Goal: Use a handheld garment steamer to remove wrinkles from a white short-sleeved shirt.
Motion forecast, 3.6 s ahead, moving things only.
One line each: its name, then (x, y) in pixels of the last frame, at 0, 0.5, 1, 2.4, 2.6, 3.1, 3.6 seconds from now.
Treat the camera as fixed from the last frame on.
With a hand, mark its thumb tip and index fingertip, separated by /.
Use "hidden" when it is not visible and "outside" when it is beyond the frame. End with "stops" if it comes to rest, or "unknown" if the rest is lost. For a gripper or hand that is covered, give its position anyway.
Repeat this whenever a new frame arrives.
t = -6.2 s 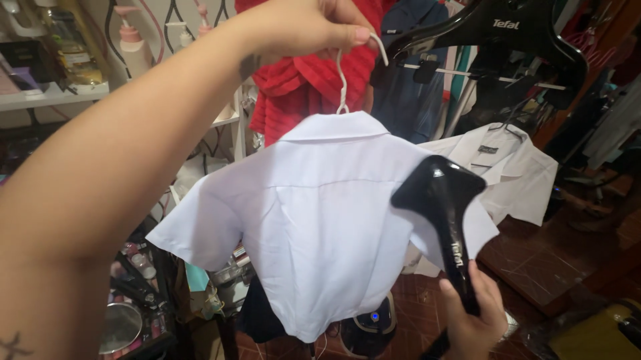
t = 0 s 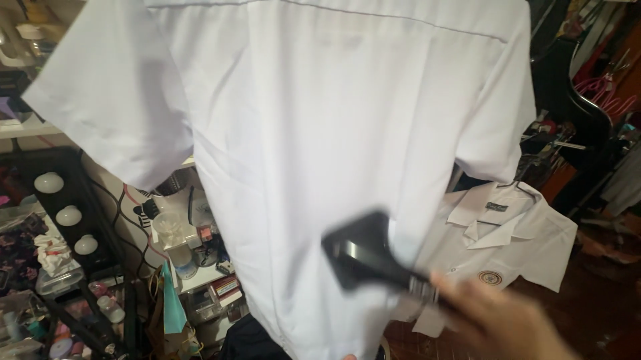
black Tefal garment steamer head: (367, 255) (380, 159) (359, 133) (178, 58) (115, 104) (119, 32) (166, 70)
white short-sleeved shirt: hidden hidden (324, 188) (288, 119) (260, 120) (255, 120) (257, 127)
right hand: (457, 322)/(437, 277) (467, 223)/(458, 175) (440, 226)/(442, 176) (229, 170)/(236, 128) (199, 185)/(199, 142) (177, 164)/(189, 120) (209, 184)/(218, 149)

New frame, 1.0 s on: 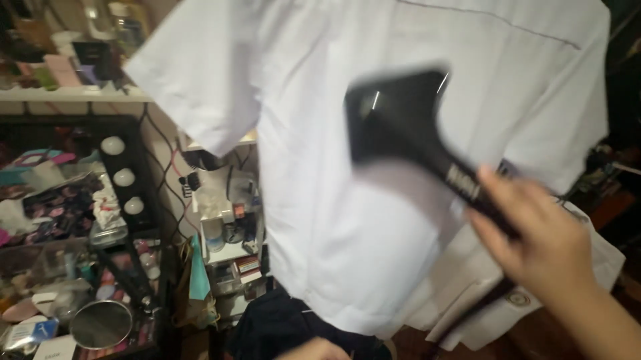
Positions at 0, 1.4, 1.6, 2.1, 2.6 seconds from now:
black Tefal garment steamer head: (406, 128) (261, 46) (203, 80) (218, 20) (246, 55)
white short-sleeved shirt: (366, 175) (345, 107) (321, 105) (317, 105) (318, 111)
right hand: (473, 223)/(482, 175) (286, 147)/(300, 110) (259, 157)/(266, 119) (244, 136)/(261, 98) (265, 158)/(279, 127)

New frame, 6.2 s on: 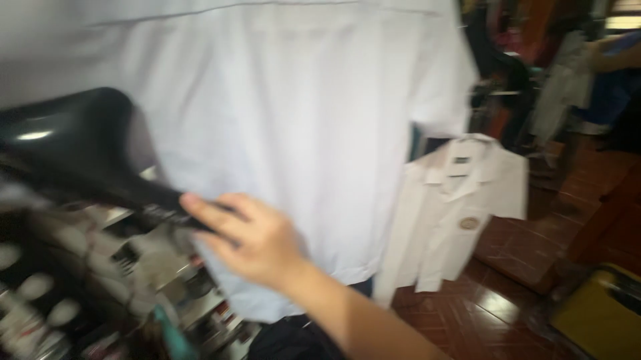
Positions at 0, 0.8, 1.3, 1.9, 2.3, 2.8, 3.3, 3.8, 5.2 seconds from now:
black Tefal garment steamer head: (85, 150) (196, 114) (106, 147) (111, 142) (96, 150) (97, 131) (83, 127) (116, 127) (154, 168)
white short-sleeved shirt: hidden (293, 138) (306, 136) (315, 136) (315, 145) (318, 142) (310, 124) (318, 129) (321, 130)
right hand: (203, 226)/(197, 190) (264, 201)/(268, 161) (219, 221)/(215, 181) (223, 220)/(214, 181) (215, 224)/(204, 188) (211, 223)/(199, 189) (189, 225)/(179, 185) (201, 227)/(201, 187) (225, 246)/(223, 213)

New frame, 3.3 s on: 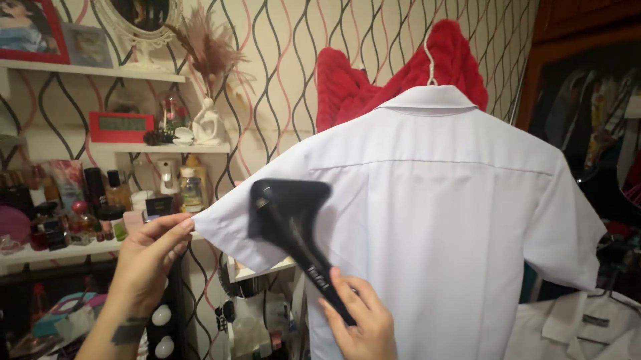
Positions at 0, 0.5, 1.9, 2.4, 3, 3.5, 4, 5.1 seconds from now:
black Tefal garment steamer head: (288, 218) (303, 221) (312, 252) (299, 216) (328, 184) (326, 200) (351, 213) (373, 241)
white short-sleeved shirt: (431, 245) (438, 252) (444, 255) (439, 250) (443, 247) (442, 244) (443, 239) (460, 244)
left hand: (185, 225)/(189, 217) (184, 227)/(188, 220) (177, 223)/(181, 216) (178, 224)/(181, 216) (174, 222)/(179, 215) (176, 219)/(181, 211) (262, 275)/(254, 262) outside
right hand: (325, 304)/(331, 271) (331, 309)/(343, 276) (343, 334)/(351, 303) (335, 302)/(346, 265) (363, 277)/(383, 242) (370, 283)/(385, 245) (406, 297)/(415, 257) (458, 303)/(436, 260)

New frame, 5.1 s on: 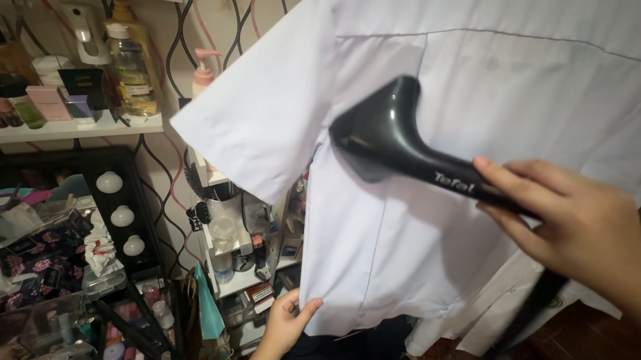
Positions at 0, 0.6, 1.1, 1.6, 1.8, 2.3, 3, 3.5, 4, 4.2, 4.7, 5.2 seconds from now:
black Tefal garment steamer head: (389, 138) (375, 124) (364, 196) (371, 192) (391, 145) (357, 279) (358, 252) (354, 264) (351, 242) (339, 284) (350, 285) (350, 247)
white short-sleeved shirt: (466, 145) (466, 126) (455, 144) (456, 137) (465, 141) (456, 153) (454, 159) (450, 160) (446, 161) (440, 164) (445, 165) (444, 160)
left hand: (319, 303)/(320, 293) (320, 314)/(322, 304) (322, 319)/(323, 303) (315, 336)/(323, 316) (349, 355)/(340, 316) (337, 333)/(338, 336) (335, 330)/(338, 330) (333, 326)/(329, 316) (331, 327)/(328, 315) stops
right hand: (483, 212)/(470, 164) (478, 189)/(466, 141) (451, 256)/(434, 217) (452, 266)/(451, 223) (466, 230)/(473, 188) (447, 329)/(426, 285) (435, 310)/(428, 271) (411, 338)/(412, 300) (396, 319)/(405, 283) (386, 353)/(392, 318) (392, 359)/(403, 322) (397, 325)/(410, 288)

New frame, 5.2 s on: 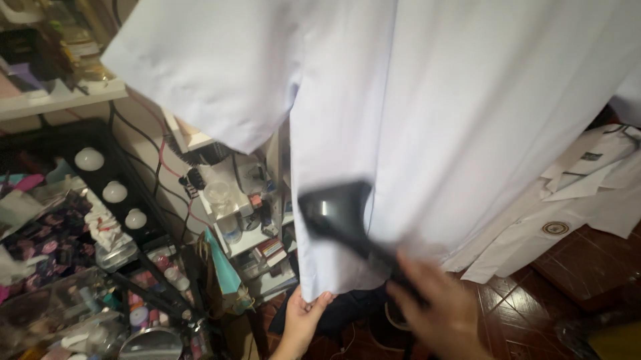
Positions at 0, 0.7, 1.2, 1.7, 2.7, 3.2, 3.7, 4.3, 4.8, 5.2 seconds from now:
black Tefal garment steamer head: (339, 215) (332, 213) (482, 119) (426, 122) (389, 229) (413, 74) (390, 207) (461, 165) (412, 236) (399, 236)
white short-sleeved shirt: (431, 110) (425, 123) (387, 124) (482, 114) (440, 123) (424, 139) (443, 118) (424, 120) (430, 134) (440, 134)
left hand: (326, 294)/(323, 281) (325, 296)/(323, 283) (358, 303)/(346, 263) (366, 276)/(363, 264) (363, 287)/(362, 281) (362, 293)/(363, 294) (363, 291)/(366, 292) (391, 287)/(390, 277) (380, 290)/(384, 287) (380, 290)/(386, 289)
right hand: (392, 286)/(402, 250) (377, 289)/(388, 254) (510, 245)/(559, 211) (477, 214)/(505, 176) (435, 297)/(445, 264) (455, 175)/(483, 136) (433, 281)/(447, 250) (485, 257)/(512, 229) (444, 311)/(457, 282) (440, 312)/(457, 284)

